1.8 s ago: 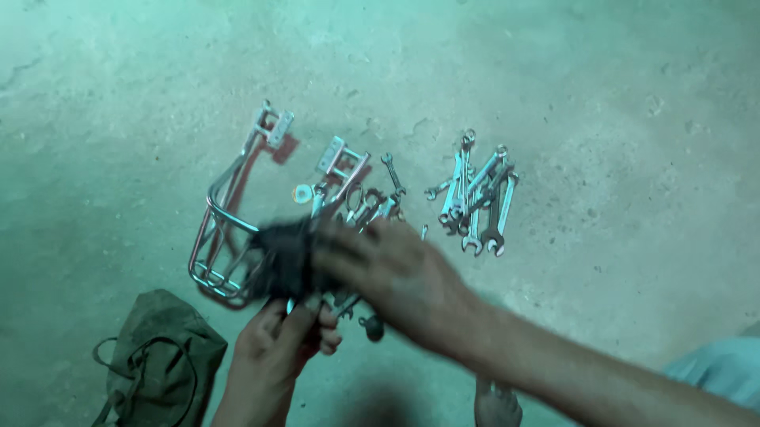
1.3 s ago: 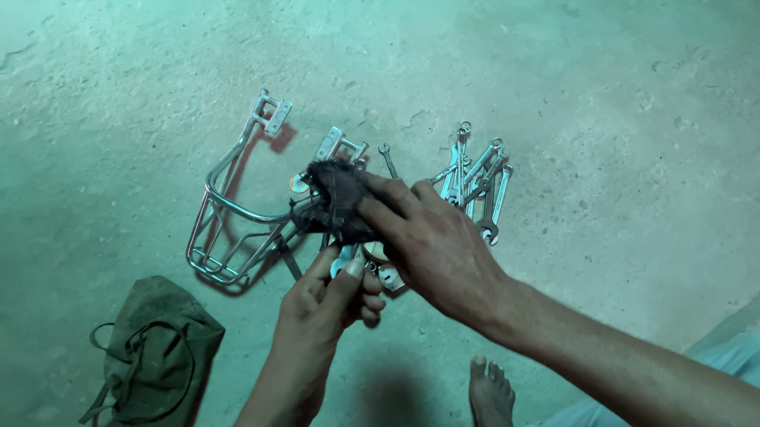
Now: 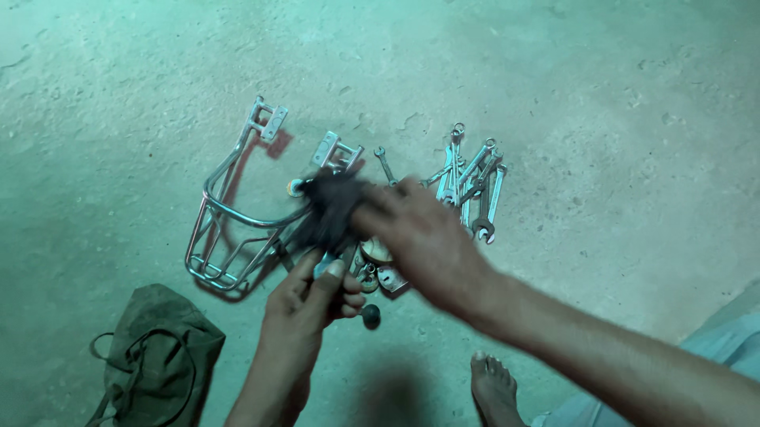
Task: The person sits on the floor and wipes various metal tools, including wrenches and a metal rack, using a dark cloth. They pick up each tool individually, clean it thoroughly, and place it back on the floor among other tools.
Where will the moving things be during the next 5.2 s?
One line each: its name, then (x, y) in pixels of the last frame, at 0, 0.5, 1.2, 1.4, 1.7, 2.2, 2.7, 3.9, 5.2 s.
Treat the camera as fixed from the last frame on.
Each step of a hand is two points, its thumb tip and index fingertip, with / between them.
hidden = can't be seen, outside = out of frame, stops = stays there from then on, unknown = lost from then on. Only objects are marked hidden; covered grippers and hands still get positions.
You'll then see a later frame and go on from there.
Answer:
dark plaid cloth: (331, 212) (301, 251) (298, 248) (342, 186) (318, 219) (397, 195) (391, 190) (399, 168) (375, 230)
steel combination wrench: (335, 237) (322, 228) (308, 223) (332, 226) (323, 237) (328, 218) (360, 243) (353, 216) (347, 262)
left hand: (331, 270)/(343, 268) (320, 283)/(337, 283) (300, 273)/(314, 278) (320, 276)/(331, 265) (316, 277)/(330, 264) (321, 284)/(316, 240) (373, 302)/(353, 233) (341, 267)/(349, 244) (342, 239)/(350, 238)
right hand: (387, 234)/(355, 215) (379, 304)/(327, 257) (369, 280)/(331, 255) (391, 218)/(369, 196) (394, 235)/(346, 228) (416, 171)/(399, 161) (383, 180)/(384, 172) (401, 162)/(398, 142) (369, 247)/(361, 244)

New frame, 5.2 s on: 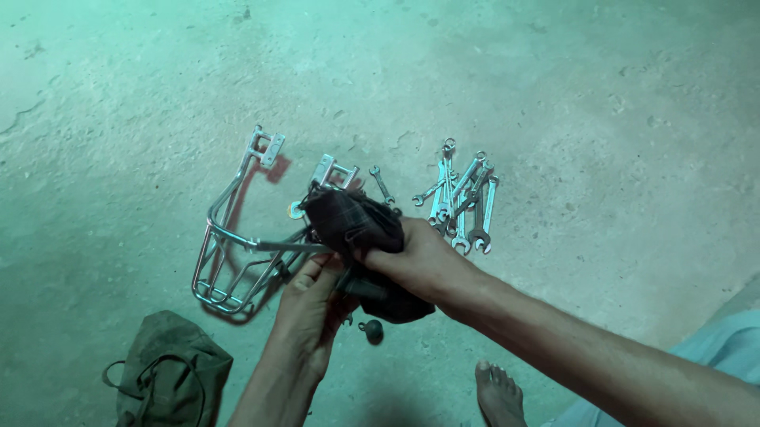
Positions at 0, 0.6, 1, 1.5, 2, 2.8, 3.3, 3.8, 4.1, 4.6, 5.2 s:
dark plaid cloth: (366, 243) (415, 157) (352, 238) (376, 179) (399, 177) (394, 197) (390, 184) (396, 208) (397, 208) (386, 130) (389, 184)
steel combination wrench: (341, 275) (364, 225) (298, 231) (344, 228) (343, 219) (341, 218) (346, 216) (350, 220) (347, 223) (335, 199) (338, 211)
left hand: (335, 254)/(343, 252) (344, 253)/(347, 251) (275, 227)/(283, 230) (307, 241)/(317, 256) (321, 241)/(343, 236) (314, 250)/(325, 242) (316, 251)/(329, 245) (318, 249)/(327, 247) (318, 251)/(324, 248) (302, 238)/(311, 237) (307, 241)/(329, 245)
right hand: (360, 260)/(353, 257) (408, 159)/(405, 149) (381, 255)/(353, 213) (395, 202)/(380, 169) (390, 174)/(383, 169) (395, 181)/(380, 194) (391, 187)/(400, 196) (397, 191)/(383, 205) (392, 189)/(378, 203) (404, 172)/(416, 130) (387, 175)/(372, 184)

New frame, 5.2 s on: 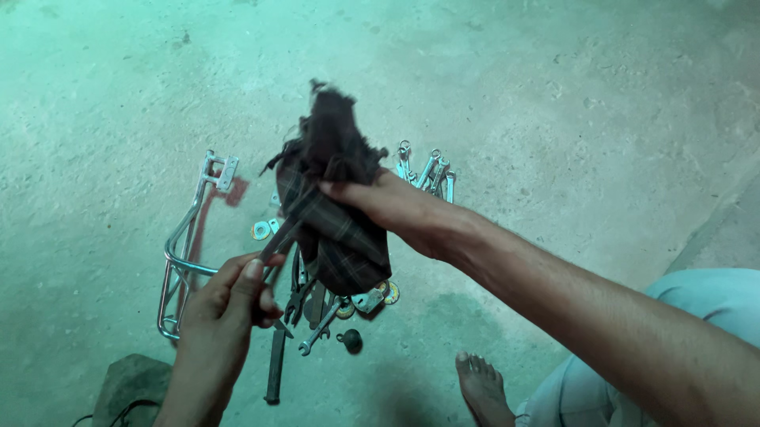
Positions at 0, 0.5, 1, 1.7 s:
dark plaid cloth: (332, 196) (342, 194) (350, 202) (353, 152)
right hand: (327, 186)/(316, 197) (333, 186)/(321, 200) (335, 186)/(330, 197) (338, 157)/(333, 166)

